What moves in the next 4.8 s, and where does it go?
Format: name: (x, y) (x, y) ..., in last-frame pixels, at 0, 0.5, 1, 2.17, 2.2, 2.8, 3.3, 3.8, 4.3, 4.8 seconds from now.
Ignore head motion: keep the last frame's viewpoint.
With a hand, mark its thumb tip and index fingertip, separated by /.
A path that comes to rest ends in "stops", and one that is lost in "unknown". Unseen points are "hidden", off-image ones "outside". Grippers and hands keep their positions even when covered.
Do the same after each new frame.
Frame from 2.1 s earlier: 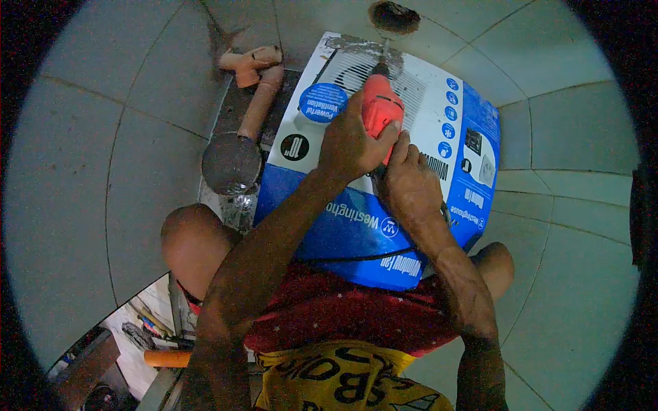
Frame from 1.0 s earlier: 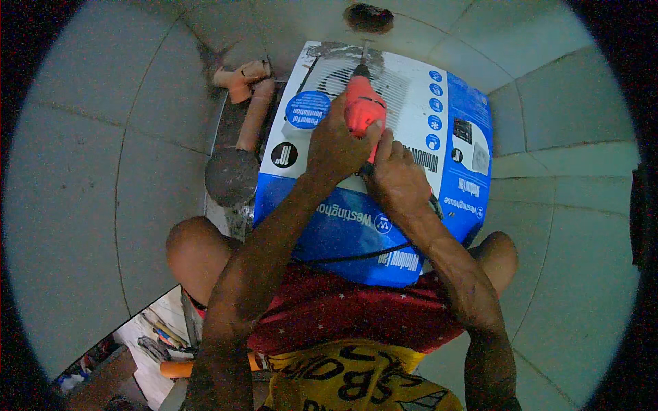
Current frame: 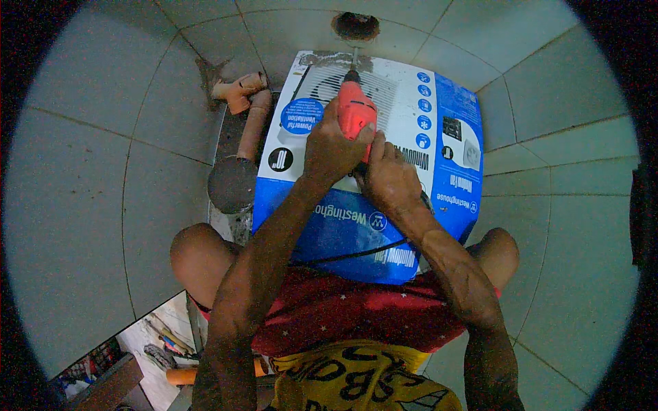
red electric drill: (356, 113) (356, 114) (355, 113) (358, 113) (358, 113) (384, 107) (470, 111) (445, 110) (471, 83) (440, 108)
left hand: (374, 130)/(342, 96) (375, 129)/(344, 97) (376, 129)/(343, 95) (380, 136)/(343, 97) (381, 137)/(343, 98) (346, 100)/(355, 102) (382, 109)/(386, 117) (390, 116)/(403, 123) (176, 256)/(183, 221) (210, 294)/(204, 298)
right hand: (362, 170)/(385, 135) (362, 171)/(385, 135) (363, 170)/(384, 133) (369, 163)/(386, 133) (369, 163)/(387, 133) (392, 156)/(411, 124) (483, 153)/(464, 123) (468, 158)/(441, 131) (483, 141)/(470, 135) (462, 156)/(462, 143)

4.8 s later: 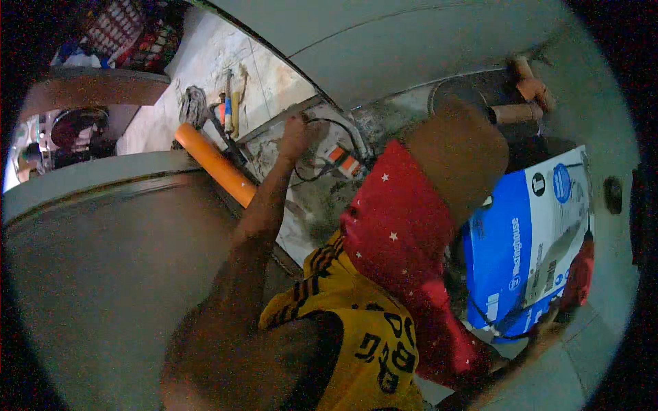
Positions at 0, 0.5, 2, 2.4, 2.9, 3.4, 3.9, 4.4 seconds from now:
red electric drill: (580, 275) (565, 289) (554, 274) (557, 282) (560, 291) (548, 286) (545, 279) (552, 257)
orange and white extension socket with black cord: (344, 161) (347, 169) (246, 100) (261, 84) hidden hidden hidden hidden
left hand: (327, 126)/(313, 121) (338, 171)/(349, 156) (254, 97)/(249, 90) (263, 91)/(265, 79) (262, 87)/(268, 71) (257, 106)/(259, 105) (579, 248)/(594, 219) (572, 239)/(562, 223)
right hand: (558, 304)/(562, 298) (551, 300)/(569, 297) (528, 241)/(551, 247) (534, 231)/(556, 237) (570, 210)/(585, 217) (547, 280)/(565, 291) (521, 308)/(546, 303) (530, 291)/(562, 283)

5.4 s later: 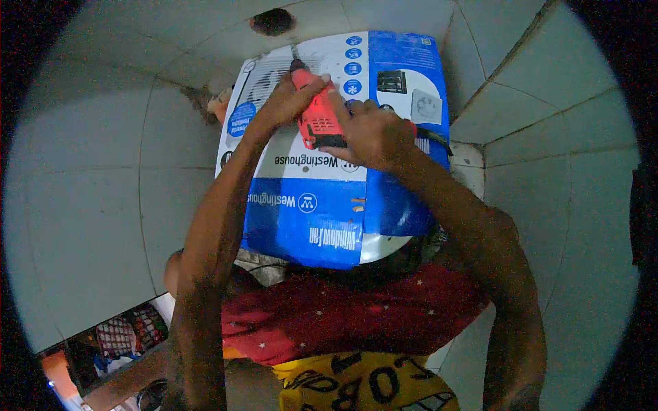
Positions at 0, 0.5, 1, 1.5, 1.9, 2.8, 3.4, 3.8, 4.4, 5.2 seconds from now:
left hand: (327, 80)/(323, 79) (326, 79)/(304, 75) (324, 83)/(304, 80) (328, 86)/(316, 85) (326, 84)/(317, 83) (328, 84)/(316, 87) (331, 90)/(305, 84) (330, 93)/(304, 84) (329, 91)/(297, 84) (331, 92)/(296, 86)

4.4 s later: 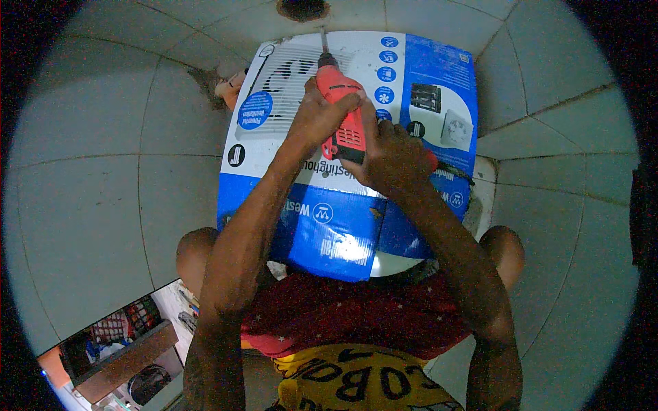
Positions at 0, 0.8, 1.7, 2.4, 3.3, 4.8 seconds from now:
red electric drill: (343, 110) (344, 109) (347, 109) (360, 106) (352, 102) (351, 104)
left hand: (364, 97)/(326, 80) (365, 98)/(325, 81) (367, 99)/(340, 83) (381, 121)/(378, 87) (373, 100)/(341, 76) (374, 115)/(374, 94)

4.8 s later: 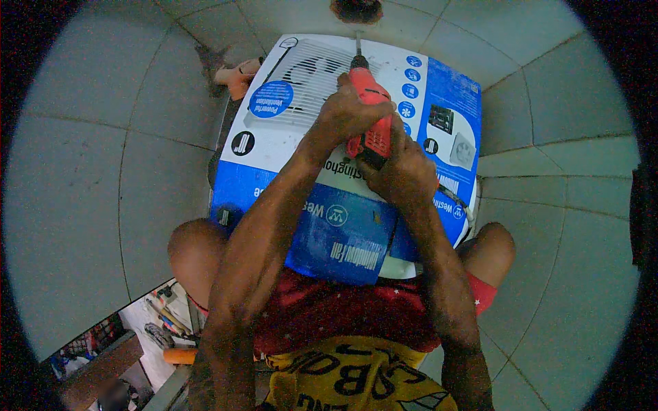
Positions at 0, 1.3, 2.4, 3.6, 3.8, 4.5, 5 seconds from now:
left hand: (388, 126)/(390, 106) (388, 108)/(357, 84) (390, 129)/(351, 79) (370, 121)/(345, 91) (368, 121)/(343, 90) (364, 119)/(344, 89) (359, 119)/(341, 90)
right hand: (365, 164)/(399, 112) (360, 166)/(398, 119) (355, 159)/(391, 114) (376, 168)/(401, 122) stops

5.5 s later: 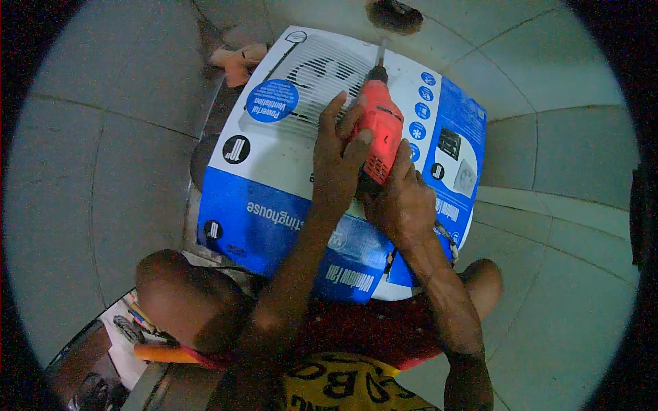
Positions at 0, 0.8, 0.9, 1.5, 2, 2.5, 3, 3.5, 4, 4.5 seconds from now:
left hand: (373, 135)/(358, 100) (347, 133)/(337, 111) (346, 133)/(336, 110) (344, 133)/(336, 107) (343, 130)/(335, 110) (340, 130)/(334, 110) (352, 124)/(345, 104) (355, 131)/(354, 112) (357, 132)/(364, 115) (351, 136)/(343, 115)
right hand: (374, 186)/(411, 143) (376, 203)/(410, 152) (376, 203)/(411, 151) (374, 199)/(410, 147) (368, 200)/(408, 149) (362, 196)/(405, 149) (370, 194)/(416, 143) (378, 198)/(417, 146) (377, 197)/(417, 146) (372, 204)/(411, 153)

